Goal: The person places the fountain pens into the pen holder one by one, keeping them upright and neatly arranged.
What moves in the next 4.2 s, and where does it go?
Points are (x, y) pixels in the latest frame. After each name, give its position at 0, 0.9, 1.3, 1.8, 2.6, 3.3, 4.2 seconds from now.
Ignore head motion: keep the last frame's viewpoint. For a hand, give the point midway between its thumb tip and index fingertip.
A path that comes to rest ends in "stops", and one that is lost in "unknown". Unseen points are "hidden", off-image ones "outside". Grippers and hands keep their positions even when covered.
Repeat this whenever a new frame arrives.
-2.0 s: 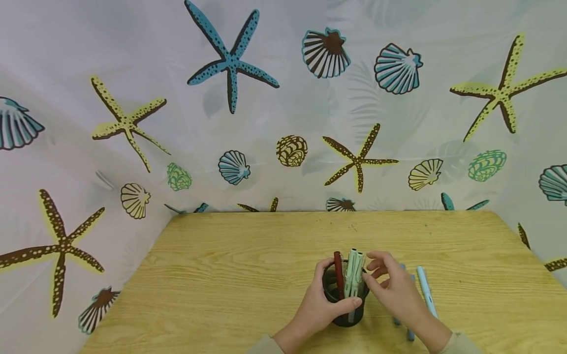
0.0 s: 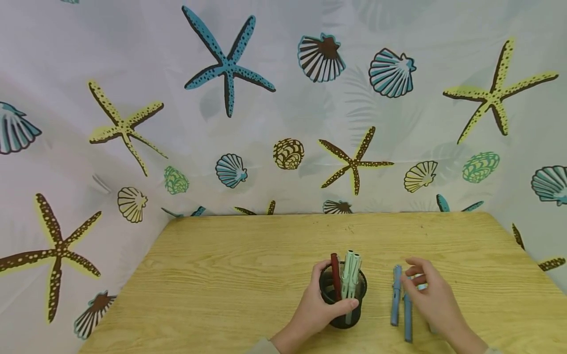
right hand: (375, 257) (393, 257) (395, 268) (394, 272) (395, 276) (395, 276) (394, 266)

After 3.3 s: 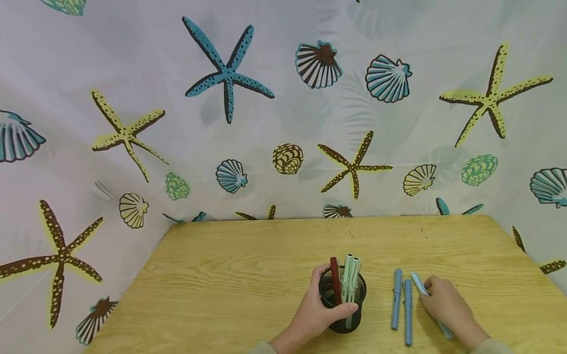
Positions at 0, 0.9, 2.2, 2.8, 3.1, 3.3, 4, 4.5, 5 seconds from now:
light blue fountain pen: (431, 305) (430, 296) (413, 278) (396, 271) (390, 267) (387, 263) (371, 255) (362, 266) (364, 270)
right hand: (395, 279) (394, 269) (380, 254) (367, 251) (361, 248) (359, 245) (347, 238) (339, 247) (342, 253)

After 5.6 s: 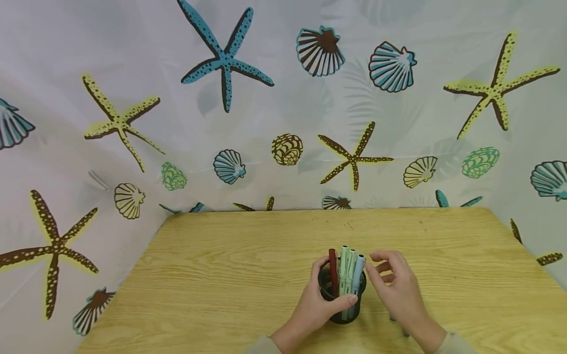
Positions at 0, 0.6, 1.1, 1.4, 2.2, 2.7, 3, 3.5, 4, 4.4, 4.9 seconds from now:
blue fountain pen: (407, 309) (407, 309) (407, 309) (407, 309) (407, 309) (408, 303) (407, 304) (415, 306) (417, 306) (417, 303) (414, 296)
right hand: (344, 253) (352, 255) (360, 256) (366, 255) (377, 263) (380, 269) (381, 271) (383, 278) (383, 273) (384, 268) (380, 262)

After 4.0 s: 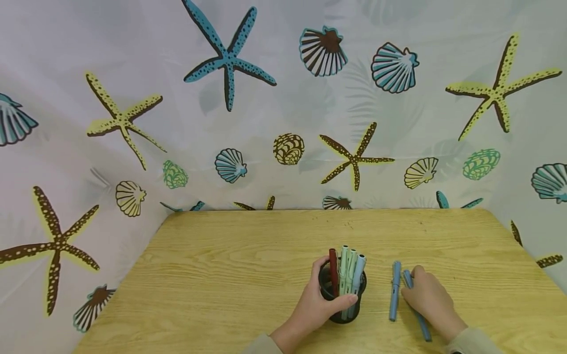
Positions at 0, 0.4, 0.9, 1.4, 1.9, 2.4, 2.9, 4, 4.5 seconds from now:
blue fountain pen: (417, 306) (418, 303) (414, 295) (410, 287) (397, 279) (390, 270) (384, 257) (365, 267) (362, 275)
right hand: (383, 273) (384, 268) (381, 262) (378, 254) (369, 249) (367, 245) (365, 237) (346, 247) (346, 251)

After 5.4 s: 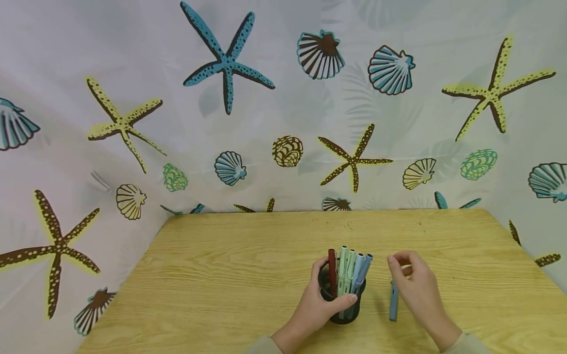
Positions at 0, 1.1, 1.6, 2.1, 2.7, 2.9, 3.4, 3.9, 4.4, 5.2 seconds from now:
blue fountain pen: (394, 293) (394, 293) (394, 290) (397, 292) (403, 293) (402, 292) (402, 289) (401, 287) (395, 284) (390, 272)
right hand: (364, 248) (368, 255) (370, 262) (368, 266) (367, 265) (366, 265) (366, 259) (368, 256) (363, 254) (361, 246)

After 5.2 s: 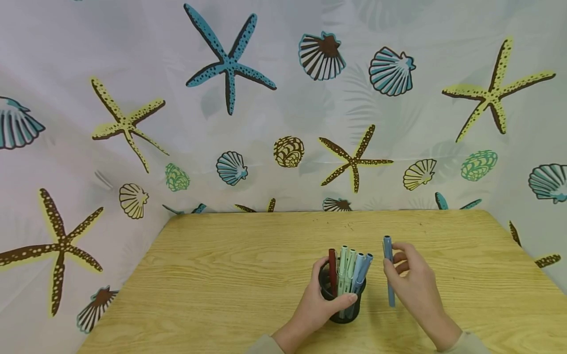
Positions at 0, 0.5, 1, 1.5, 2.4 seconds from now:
blue fountain pen: (390, 271) (388, 261) (376, 255) (358, 261) (343, 280)
right hand: (361, 246) (361, 238) (355, 235) (338, 240) (324, 252)

